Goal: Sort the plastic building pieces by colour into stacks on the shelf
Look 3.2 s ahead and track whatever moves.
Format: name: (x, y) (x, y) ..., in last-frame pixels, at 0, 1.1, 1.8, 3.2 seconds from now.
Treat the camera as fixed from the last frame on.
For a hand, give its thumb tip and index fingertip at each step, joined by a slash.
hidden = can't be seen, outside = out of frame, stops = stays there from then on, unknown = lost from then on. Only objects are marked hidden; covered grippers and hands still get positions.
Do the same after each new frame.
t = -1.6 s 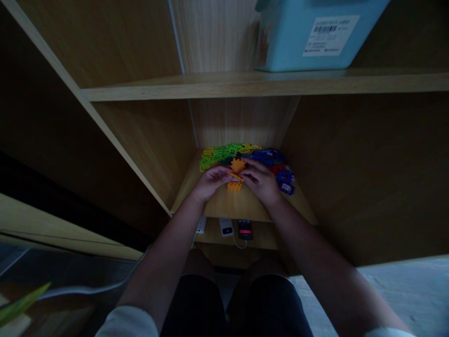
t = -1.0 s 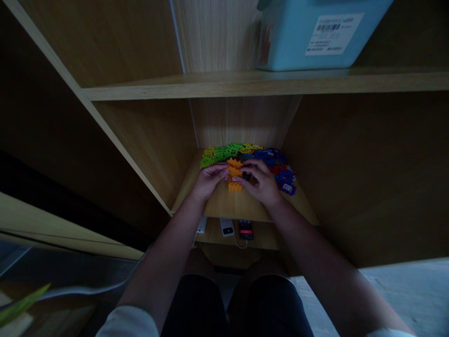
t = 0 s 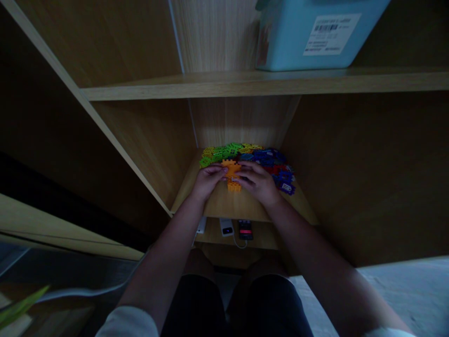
orange toothed plastic piece: (229, 165) (218, 163) stops
left hand: (228, 170)/(226, 170) (213, 160)/(215, 165) stops

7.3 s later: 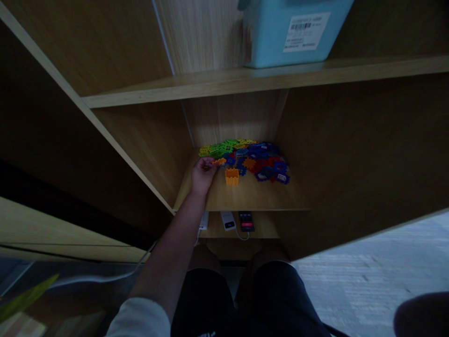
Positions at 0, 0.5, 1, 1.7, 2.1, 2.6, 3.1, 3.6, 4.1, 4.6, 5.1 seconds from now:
orange toothed plastic piece: (220, 162) (214, 159) (216, 161) (219, 164) (225, 168) (229, 169) (232, 171) stops
left hand: (217, 164)/(213, 163) (217, 162)/(210, 156) (212, 159)/(207, 163) (218, 160)/(208, 170) (222, 164)/(211, 173) (217, 161)/(215, 171) (219, 160)/(218, 165) stops

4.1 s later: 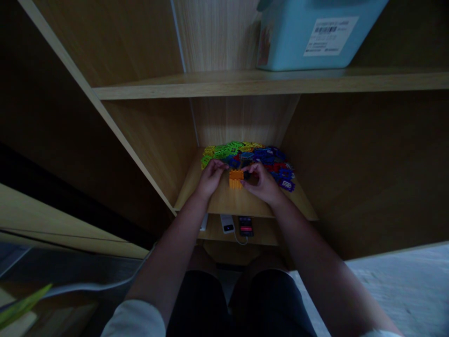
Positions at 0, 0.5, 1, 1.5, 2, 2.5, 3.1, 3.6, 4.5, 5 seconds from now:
orange toothed plastic piece: (254, 167) (254, 167) (252, 167) (250, 170) (252, 163) (242, 166) (237, 169) stops
left hand: (225, 165)/(223, 166) (223, 164)/(222, 166) (222, 165)/(221, 166) (222, 165)/(221, 166) (222, 164)/(221, 166) (228, 167)/(226, 160) (232, 173)/(234, 168) (237, 176)/(237, 174) (235, 174)/(234, 171) (237, 174)/(238, 172)
right hand: (241, 182)/(251, 174) (263, 165)/(262, 166) (254, 174)/(256, 171) (252, 173)/(256, 169) (253, 165)/(260, 165) (246, 173)/(252, 170) (244, 175)/(239, 173) (240, 179)/(241, 174) (248, 174)/(239, 168) (244, 175)/(240, 169)

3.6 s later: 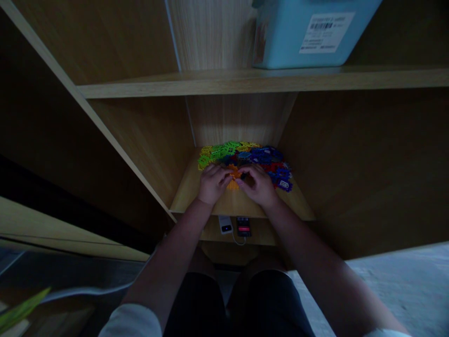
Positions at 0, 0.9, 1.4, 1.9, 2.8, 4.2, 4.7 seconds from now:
left hand: (233, 176)/(233, 174) (232, 175)/(231, 172) (233, 175)/(235, 173) (235, 176)/(235, 174) (228, 174)/(233, 169) (220, 171)/(224, 167) (220, 171)/(224, 167)
right hand: (237, 180)/(238, 174) (245, 174)/(236, 169) (241, 175)/(237, 169) (243, 174)/(235, 172) (239, 177)/(240, 173) (237, 180)/(238, 176) (238, 180)/(237, 177)

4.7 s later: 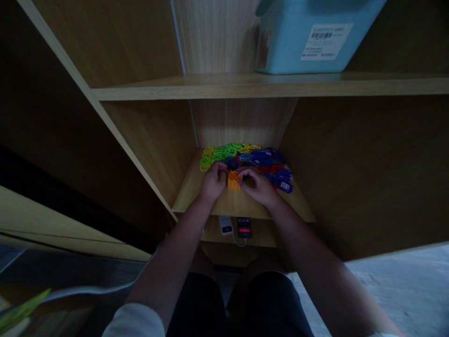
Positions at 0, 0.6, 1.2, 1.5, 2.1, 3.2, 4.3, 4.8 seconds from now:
orange toothed plastic piece: hidden hidden hidden hidden hidden (237, 145) (246, 149) (237, 152)
left hand: (222, 172)/(226, 168) (223, 171)/(226, 168) (219, 168)/(224, 166) (220, 169)/(225, 168) (221, 169)/(227, 169) (221, 169)/(227, 169) (227, 167)/(233, 166) (226, 169)/(236, 164)
right hand: (239, 181)/(239, 178) (247, 172)/(246, 174) (252, 161)/(249, 161) (246, 158)/(245, 155) (249, 153)/(246, 147) (243, 148)/(237, 142) (252, 155)/(252, 147) (247, 158)/(243, 150)

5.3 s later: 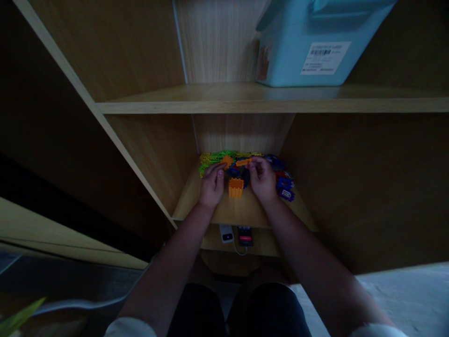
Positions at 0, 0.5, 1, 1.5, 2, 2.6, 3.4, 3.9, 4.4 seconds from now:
orange toothed plastic piece: (243, 162) (236, 166) (235, 168) (233, 167) (233, 169) (238, 180) stops
right hand: (251, 164)/(250, 161) (243, 168)/(243, 162) (243, 168)/(242, 165) (238, 174)/(239, 166) (237, 176)/(241, 172) (242, 187)/(247, 184) (241, 189)/(246, 187) (240, 190)/(246, 187) (239, 191)/(247, 183)

